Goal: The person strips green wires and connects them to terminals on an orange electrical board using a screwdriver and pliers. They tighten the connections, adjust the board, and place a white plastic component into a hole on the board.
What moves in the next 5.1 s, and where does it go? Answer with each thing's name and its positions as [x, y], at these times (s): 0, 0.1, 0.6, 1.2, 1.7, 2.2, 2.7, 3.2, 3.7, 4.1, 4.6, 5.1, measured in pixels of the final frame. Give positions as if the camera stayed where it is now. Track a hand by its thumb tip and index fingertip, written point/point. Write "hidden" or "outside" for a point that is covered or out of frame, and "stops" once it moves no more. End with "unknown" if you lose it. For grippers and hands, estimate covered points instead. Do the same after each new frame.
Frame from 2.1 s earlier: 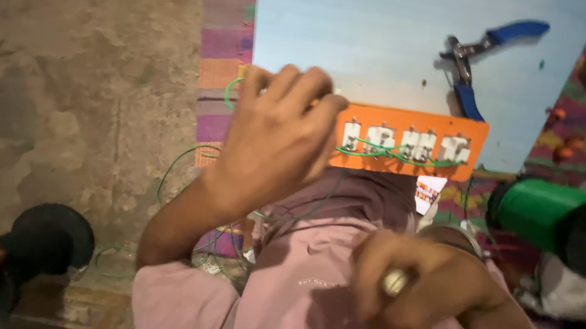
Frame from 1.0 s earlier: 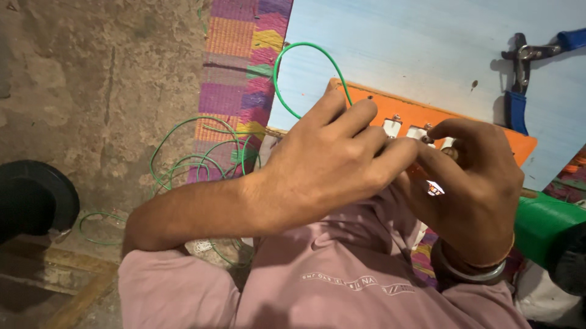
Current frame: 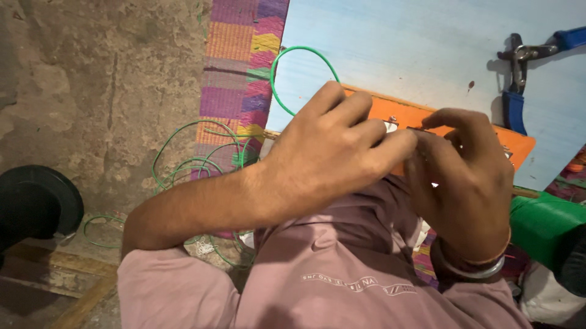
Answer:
yellow-handled screwdriver: [430, 142] [422, 150] hidden hidden hidden [479, 184] [429, 159] [424, 155] [421, 155] [421, 162] [429, 170] [427, 165]
left hand: [383, 149]/[390, 137] [377, 148]/[389, 134] [379, 139]/[384, 134] [379, 142]/[376, 142] [381, 138]/[383, 135] [371, 137]/[378, 131] [372, 137]/[377, 132] [375, 137]/[375, 132] [376, 135]/[377, 132] [375, 135]/[376, 133] [374, 137]/[379, 130] [372, 132]/[378, 131]
right hand: [411, 147]/[415, 138] [411, 152]/[415, 142] [400, 146]/[407, 141] [399, 146]/[404, 141] [397, 142]/[404, 135] [484, 217]/[501, 195] [459, 189]/[478, 165] [455, 205]/[466, 188] [441, 213]/[468, 196] [418, 198]/[424, 172] [435, 177]/[472, 163] [425, 160]/[455, 144]

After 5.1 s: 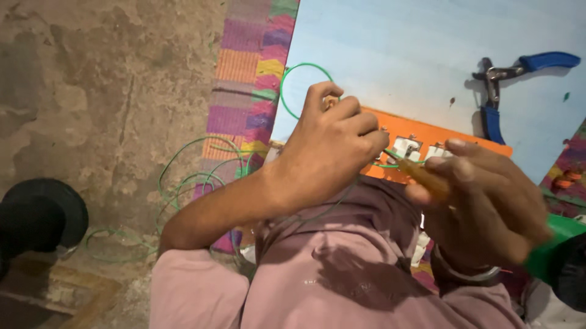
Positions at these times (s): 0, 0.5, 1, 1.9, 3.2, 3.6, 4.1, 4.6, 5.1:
yellow-handled screwdriver: [417, 173] [410, 164] [404, 160] hidden hidden hidden hidden [394, 148] hidden
left hand: [367, 146]/[373, 145] [364, 147]/[371, 143] [362, 149]/[372, 138] [353, 149]/[360, 136] [366, 136]/[365, 134] [369, 139]/[375, 131] [361, 141]/[366, 136] [370, 144]/[377, 135] [368, 146]/[370, 137]
right hand: [415, 170]/[439, 153] [397, 162]/[425, 149] [409, 152]/[421, 150] [404, 168]/[394, 175] [436, 158]/[427, 173] [452, 140]/[422, 167] [411, 157]/[422, 171] [476, 173]/[458, 185] [438, 155]/[441, 169]

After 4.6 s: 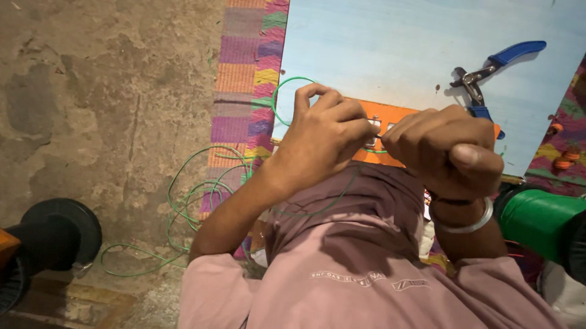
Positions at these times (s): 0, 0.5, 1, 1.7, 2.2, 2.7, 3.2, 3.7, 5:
yellow-handled screwdriver: [386, 139] hidden hidden hidden hidden hidden [469, 76] [426, 46] [461, 63]
green wire loop: [289, 79] [289, 79] [289, 79] [289, 79] [289, 79] [289, 79] [289, 79] [288, 70] [394, 58]
left hand: [365, 140]/[372, 132] [364, 143]/[365, 134] [371, 138]/[372, 129] [370, 139]/[371, 128] [367, 140]/[366, 134] [366, 135]/[366, 131] [304, 145]/[318, 92] [256, 114]/[293, 87] [396, 59]/[389, 49]
right hand: [460, 152]/[448, 168] [426, 141]/[432, 155] [462, 130]/[438, 151] [453, 140]/[444, 152] [438, 147]/[438, 156] [425, 149]/[407, 166] [557, 28]/[478, 53] [437, 2]/outside [384, 64]/[372, 65]

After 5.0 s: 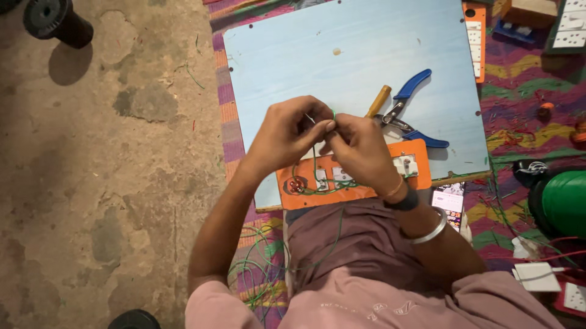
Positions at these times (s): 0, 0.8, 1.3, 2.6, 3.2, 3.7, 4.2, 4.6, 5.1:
orange switch panel with bulb holder: [353, 175] [353, 175] [353, 175] [356, 179] [361, 187] [367, 192] [350, 180] [340, 176] [358, 151]
wooden box with orange sides: hidden hidden hidden [356, 166] [367, 186] [370, 186] [348, 177] [354, 181] [360, 182]
green wire loop: [330, 123] [334, 126] [334, 131] [361, 210] hidden hidden [327, 166] [320, 171] [347, 121]
left hand: [330, 124]/[324, 119] [327, 128]/[320, 129] [334, 144]/[330, 135] [336, 193]/[336, 189] [351, 198]/[354, 192] [345, 200]/[350, 201] [325, 233]/[297, 153] [311, 215]/[292, 156] [325, 220]/[290, 151]
right hand: [328, 129]/[322, 132] [337, 119]/[335, 107] [341, 115]/[338, 105] [345, 194]/[340, 177] [380, 242]/[366, 222] [377, 236]/[360, 212] [359, 168]/[345, 146] [343, 153]/[345, 138] [374, 127]/[377, 107]

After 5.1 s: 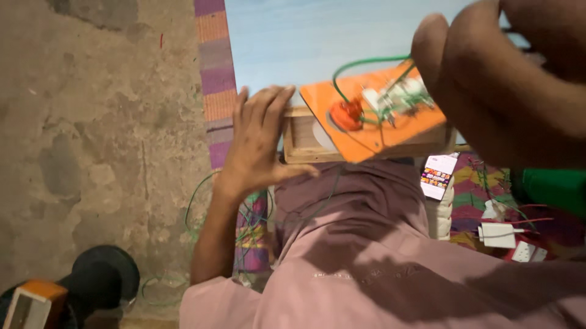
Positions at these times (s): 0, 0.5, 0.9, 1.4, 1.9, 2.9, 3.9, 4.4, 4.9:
orange switch panel with bulb holder: [394, 105] [264, 115] [353, 175] [362, 206] [355, 200] [358, 193] [355, 184] [361, 173] [368, 128]
wooden box with orange sides: [366, 137] [374, 130] [374, 130] [374, 130] [371, 132] [369, 131] [369, 129] [372, 127] [375, 116]
green wire loop: [375, 60] outside [397, 117] [373, 129] [377, 123] [376, 123] [375, 128] [370, 117] [371, 74]
left hand: [320, 175]/[288, 90] [340, 96]/[256, 30] [333, 187]/[365, 117] [353, 207]/[365, 165] [348, 228]/[355, 162] [350, 221]/[347, 163] [345, 210]/[350, 146] [352, 208]/[348, 141] [364, 166]/[361, 96]
right hand: [419, 75]/[433, 47] [412, 37]/[388, 23] [388, 95]/[368, 75] [388, 161]/[377, 142] [395, 144]/[384, 127] [394, 145]/[404, 139] [383, 131]/[375, 126] [373, 101]/[371, 96] [375, 50]/[375, 50]

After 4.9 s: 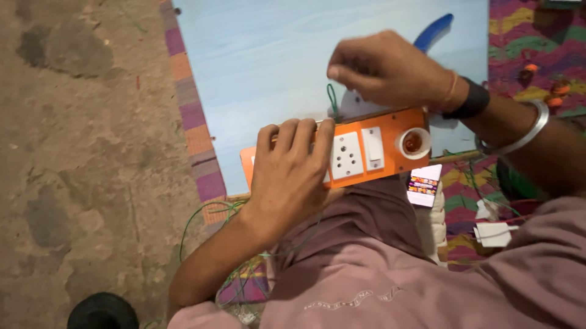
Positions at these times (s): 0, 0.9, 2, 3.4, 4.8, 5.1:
orange switch panel with bulb holder: [337, 154] [348, 152] [105, 135] [81, 118] stops
wooden box with orange sides: [341, 142] [346, 143] [116, 136] [94, 119] stops
blue-handled pliers: [412, 59] [412, 59] [412, 59] [412, 59] [298, 2] [310, 34]
orange switch panel with empty round hole: hidden hidden hidden outside [347, 144] [344, 150]
wooden box with orange sides: hidden hidden hidden outside [343, 147] [338, 151]
left hand: [342, 188]/[327, 122] [353, 188]/[350, 114] [94, 123]/[54, 121] [300, 151]/[302, 120] [316, 22]/outside [321, 61]/[333, 39]
right hand: [337, 75]/[338, 74] [424, 150]/[427, 108] [354, 153]/[343, 126] outside [426, 162]/[402, 135] [379, 188]/[368, 146]

